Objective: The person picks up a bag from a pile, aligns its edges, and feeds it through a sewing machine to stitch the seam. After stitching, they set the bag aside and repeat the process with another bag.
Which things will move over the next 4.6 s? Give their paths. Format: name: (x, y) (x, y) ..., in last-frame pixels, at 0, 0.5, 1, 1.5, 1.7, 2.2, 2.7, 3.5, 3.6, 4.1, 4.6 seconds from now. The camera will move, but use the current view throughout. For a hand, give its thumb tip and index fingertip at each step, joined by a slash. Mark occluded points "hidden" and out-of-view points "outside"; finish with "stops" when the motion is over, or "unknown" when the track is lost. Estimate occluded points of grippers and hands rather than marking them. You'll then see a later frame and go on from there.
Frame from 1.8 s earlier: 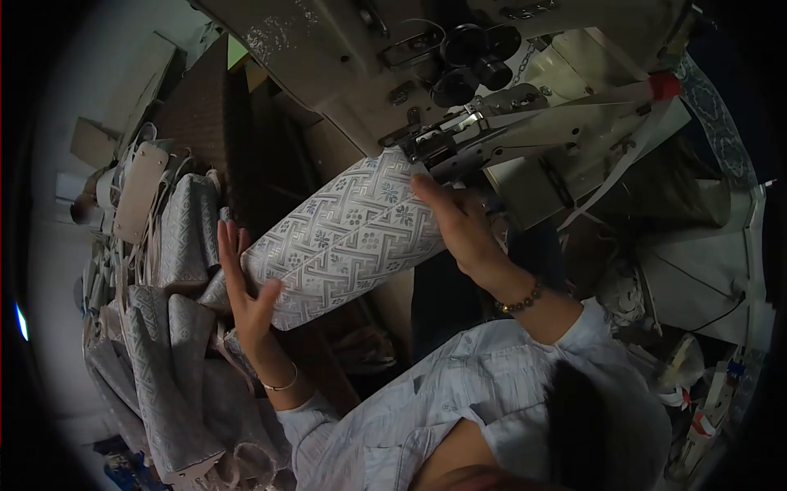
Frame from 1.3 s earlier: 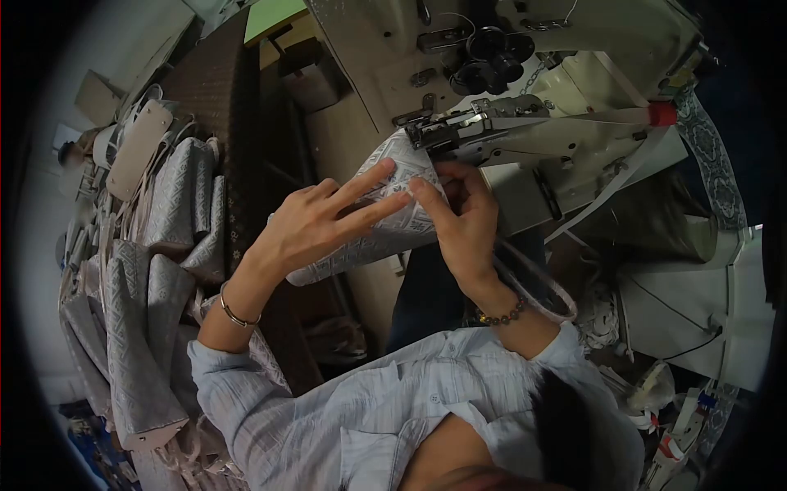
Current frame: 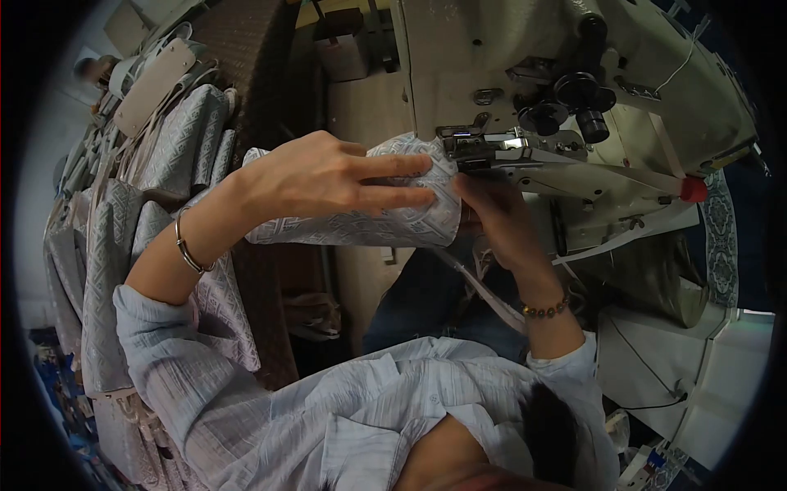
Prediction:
silver patterned handbag with beige straps: (357, 209) (355, 213) (356, 222) (375, 215) (364, 235) (374, 259) (365, 242) (357, 241) (357, 237) (355, 215) (353, 192)

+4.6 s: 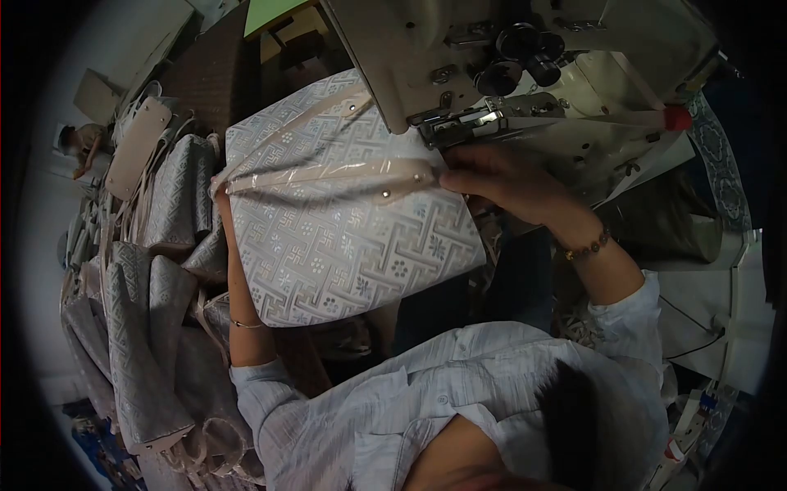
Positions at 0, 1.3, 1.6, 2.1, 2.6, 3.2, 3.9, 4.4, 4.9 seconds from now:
silver patterned handbag with beige straps: (348, 203) (354, 213) (379, 210) (364, 203) (358, 213) (353, 216) stops
left hand: (218, 179)/(251, 165) (235, 172)/(238, 148) (373, 222)/(415, 178) (377, 197)/(419, 176) (376, 183)/(414, 152) (379, 181)/(412, 151) (378, 188)/(395, 144) (412, 192)/(369, 151) (411, 193)/(367, 152)
right hand: (441, 179)/(434, 183) (441, 156)/(410, 175) (443, 176)/(429, 175) (448, 192)/(447, 169) (440, 165)/(446, 160) unknown

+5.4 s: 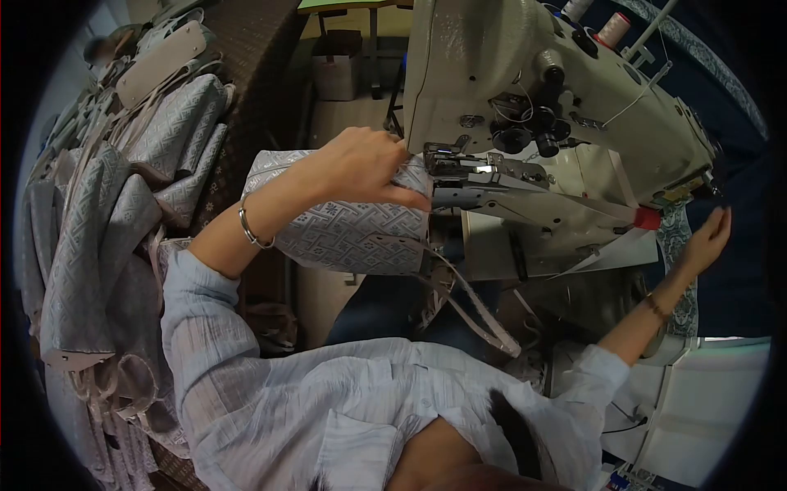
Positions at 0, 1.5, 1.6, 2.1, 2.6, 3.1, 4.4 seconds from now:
silver patterned handbag with beige straps: (342, 218) (329, 227) (332, 228) (335, 230) (321, 265) (299, 300) hidden
small black thread snips: hidden (439, 214) (439, 213) (430, 206) (416, 212) (344, 235) (449, 246)
left hand: (420, 213)/(382, 165) (387, 222)/(417, 181) (385, 222)/(415, 182) (388, 224)/(418, 184) (333, 271)/(325, 213) (315, 294)/(295, 252) (107, 328)/(85, 335)
right hand: (720, 217)/(722, 210) (443, 200)/(420, 210) (443, 197)/(420, 208) (436, 190)/(422, 207) (414, 220)/(400, 199) (356, 247)/(354, 231) (429, 240)/(430, 214)

